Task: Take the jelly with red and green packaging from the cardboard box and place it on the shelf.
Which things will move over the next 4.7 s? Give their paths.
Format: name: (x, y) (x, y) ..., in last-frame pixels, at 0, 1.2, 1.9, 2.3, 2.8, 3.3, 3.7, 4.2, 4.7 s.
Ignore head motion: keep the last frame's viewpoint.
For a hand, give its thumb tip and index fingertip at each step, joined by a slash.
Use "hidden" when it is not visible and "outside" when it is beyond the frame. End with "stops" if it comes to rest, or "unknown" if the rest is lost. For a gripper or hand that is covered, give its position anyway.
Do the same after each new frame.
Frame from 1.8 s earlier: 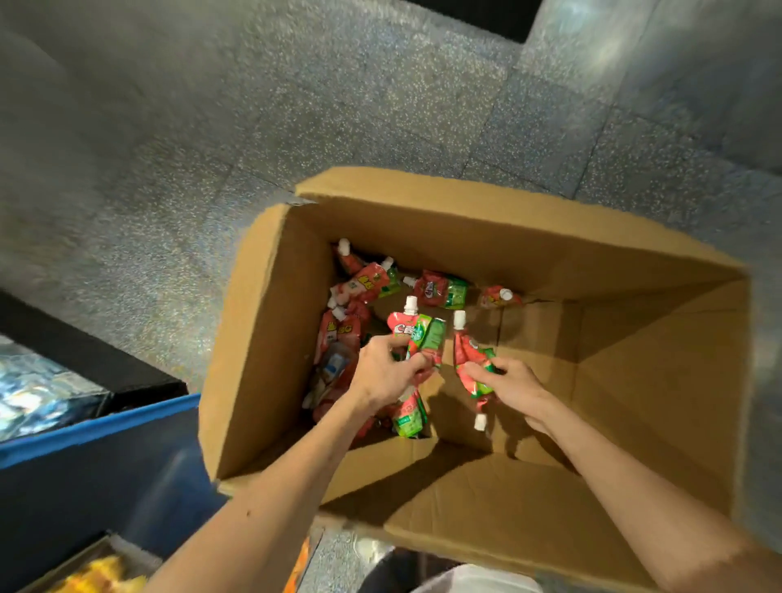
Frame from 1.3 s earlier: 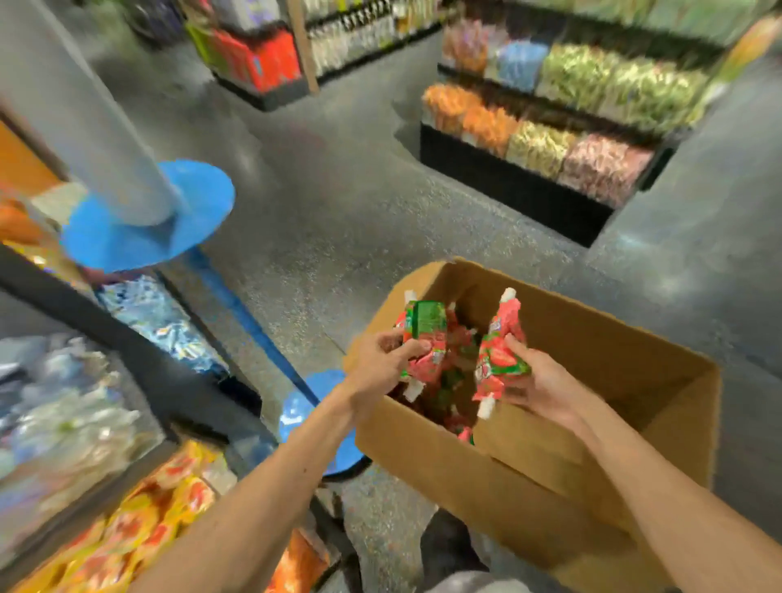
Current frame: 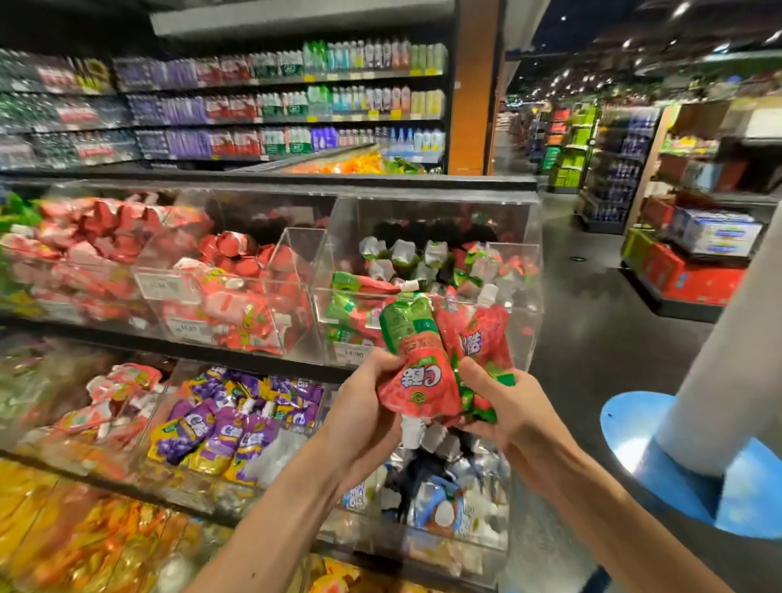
red and green jelly pouch: (415, 361) (300, 195) (368, 280) (368, 286) (356, 275) stops
red and green jelly pouch: (479, 348) (461, 241) (472, 239) (462, 237) (443, 215) (449, 273) (437, 278) stops
red and green jelly pouch: hidden hidden hidden hidden (452, 248) (488, 237) (460, 225) (402, 201) (385, 256)
red and green jelly pouch: hidden (502, 223) (517, 220) (504, 221) (499, 206) (538, 201) (517, 201) (461, 187) (487, 191)
left hand: (410, 358)/(445, 352) (309, 164)/(326, 192) (401, 275)/(377, 284) (383, 293)/(375, 277) (437, 223)/(440, 204) (429, 284)/(433, 271) (440, 225)/(439, 237) (416, 236)/(409, 225) (363, 257)/(357, 252)
right hand: (456, 372)/(446, 367) (447, 240)/(449, 235) (463, 243)/(465, 237) (451, 241)/(457, 237) (450, 203)/(454, 218) (494, 197)/(498, 213) (491, 181)/(481, 198) (442, 167)/(425, 186) (466, 184)/(456, 201)

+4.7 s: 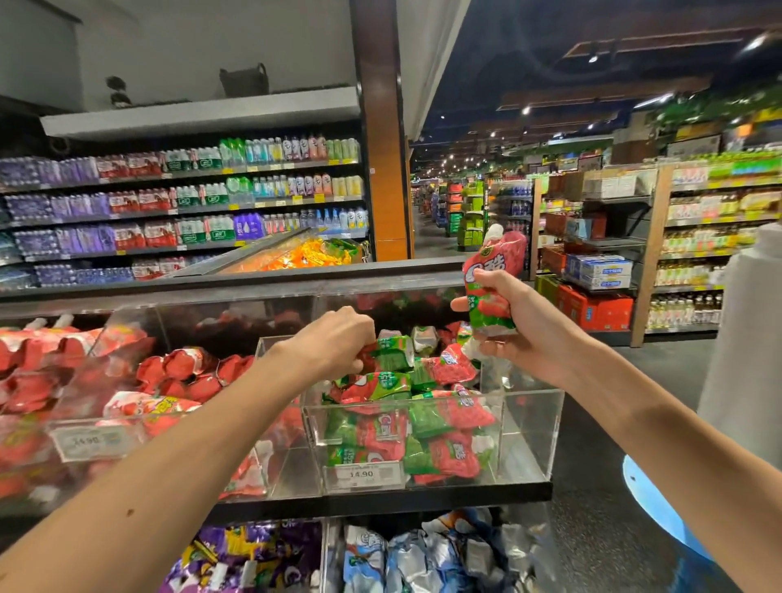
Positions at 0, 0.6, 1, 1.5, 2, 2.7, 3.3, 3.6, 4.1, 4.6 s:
red and green jelly pouch: (385, 355) (371, 362) stops
red and green jelly pouch: (494, 281) (502, 298) (452, 336) (450, 319) (474, 323) stops
left hand: (356, 357)/(353, 355) (413, 314)/(412, 294) (449, 352)/(438, 317) (457, 320)/(455, 300) (468, 327)/(482, 306) outside outside outside outside outside
right hand: (470, 277)/(459, 292) (483, 281)/(480, 297) (439, 308)/(430, 326) (454, 310)/(468, 307) (499, 314)/(506, 331) outside outside outside outside outside

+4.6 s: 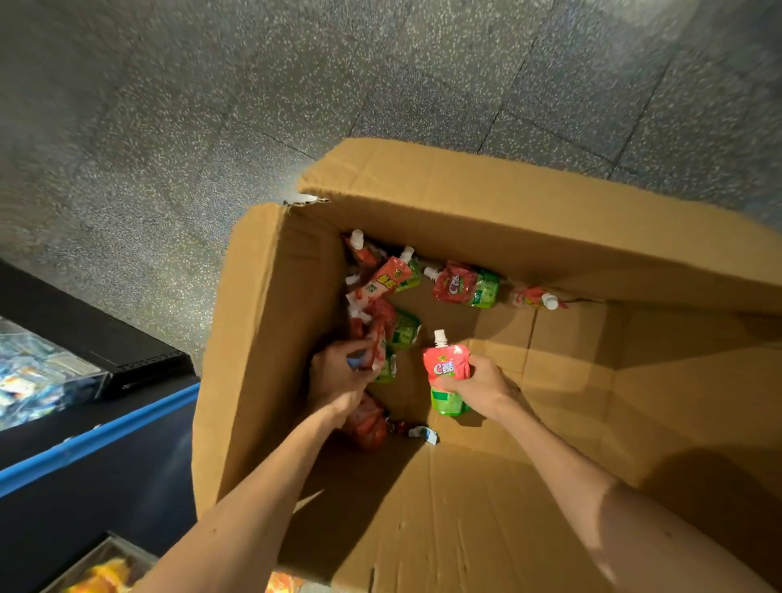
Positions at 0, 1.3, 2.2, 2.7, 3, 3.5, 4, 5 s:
blue and white jelly pouch: (358, 359) hidden hidden outside outside hidden hidden hidden

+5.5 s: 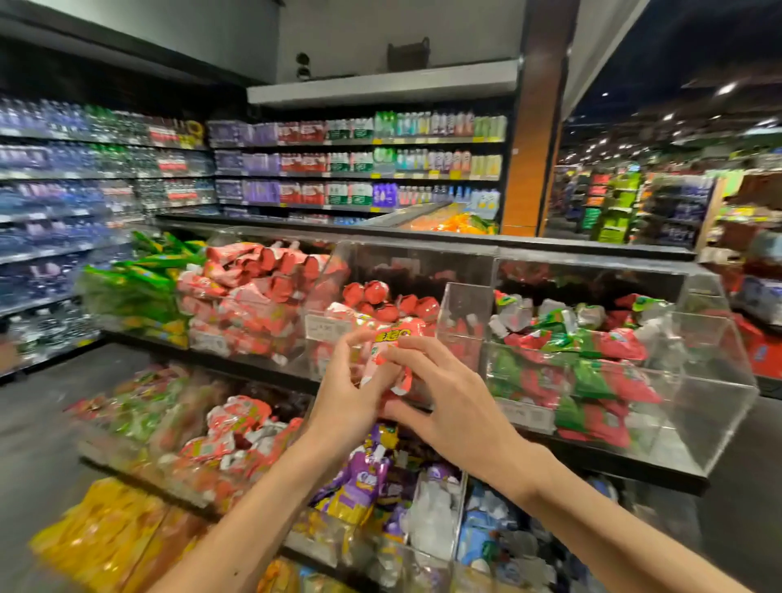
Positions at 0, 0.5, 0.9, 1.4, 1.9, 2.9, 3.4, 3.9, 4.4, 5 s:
pinkish red jelly pouch: (389, 355) (375, 293) (399, 288) (386, 284) hidden hidden hidden hidden hidden hidden
left hand: (397, 360)/(380, 334) (376, 307)/(379, 278) (395, 287)/(400, 276) (384, 285)/(387, 277) outside outside outside outside unknown
right hand: (383, 407)/(383, 356) (384, 300)/(386, 292) (403, 287)/(405, 283) (387, 285)/(396, 277) outside unknown

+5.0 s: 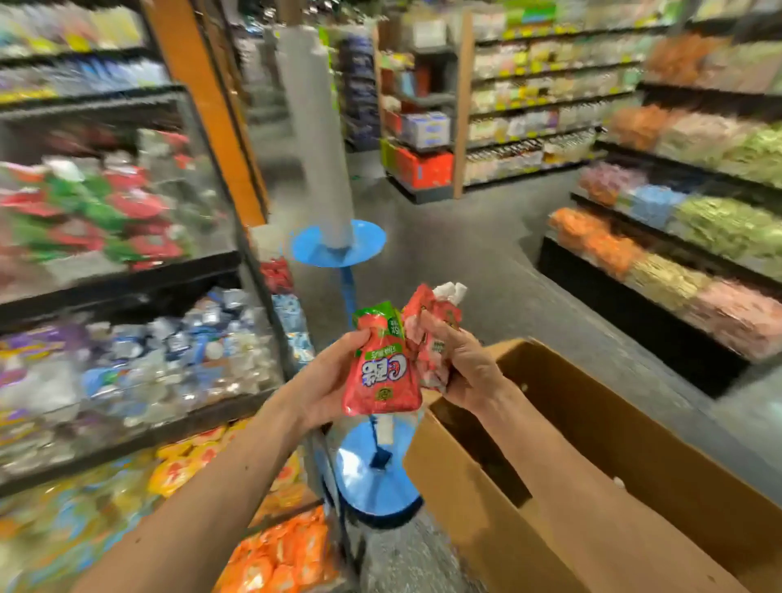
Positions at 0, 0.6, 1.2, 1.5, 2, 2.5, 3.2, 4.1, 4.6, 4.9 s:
pinkish red jelly pouch: (437, 342) (157, 281) (97, 205) (94, 167) (118, 163) (106, 159) outside outside outside outside
pinkish red jelly pouch: (422, 315) (125, 281) (71, 213) (65, 177) (86, 172) (73, 169) outside outside outside outside
red and green jelly pouch: (382, 364) (2, 324) outside outside (9, 160) hidden hidden hidden hidden hidden
left hand: (389, 349)/(419, 352) outside/(32, 299) outside outside (7, 146)/(18, 133) outside/(10, 119) outside outside outside outside
right hand: (419, 315)/(414, 333) (108, 264)/(110, 258) (27, 192)/(44, 184) (18, 151)/(45, 146) (53, 148)/(74, 144) (31, 141)/(67, 144) outside outside outside outside

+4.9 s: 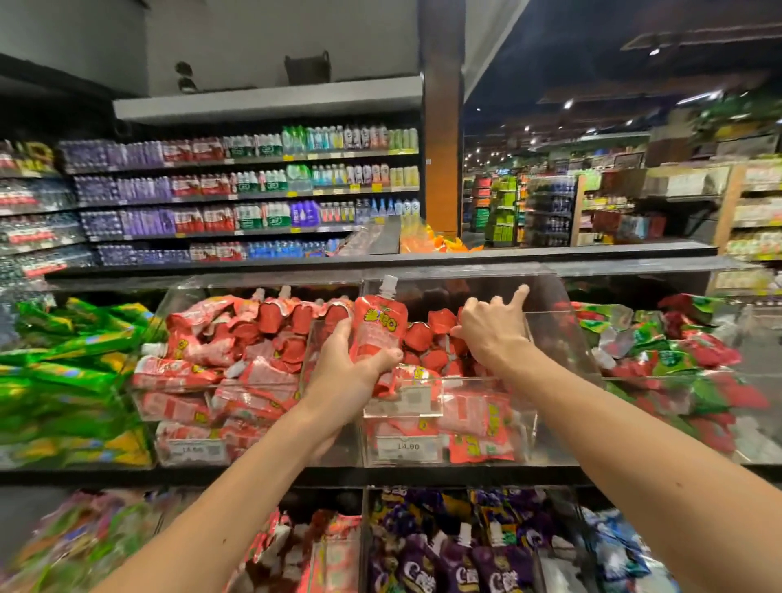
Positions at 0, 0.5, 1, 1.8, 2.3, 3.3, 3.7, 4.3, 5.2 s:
pinkish red jelly pouch: (466, 320) (479, 324) (480, 325) (483, 327) hidden hidden hidden hidden hidden
pinkish red jelly pouch: (376, 330) (373, 327) (418, 323) (399, 318) hidden hidden hidden hidden hidden
left hand: (399, 347)/(386, 322) (391, 327)/(386, 325) (432, 309)/(413, 301) (376, 317)/(380, 319) (483, 355)/(482, 331) outside outside outside outside
right hand: (464, 328)/(477, 316) (478, 306)/(497, 309) (404, 359)/(411, 315) (400, 313)/(396, 316) (524, 377)/(515, 350) unknown

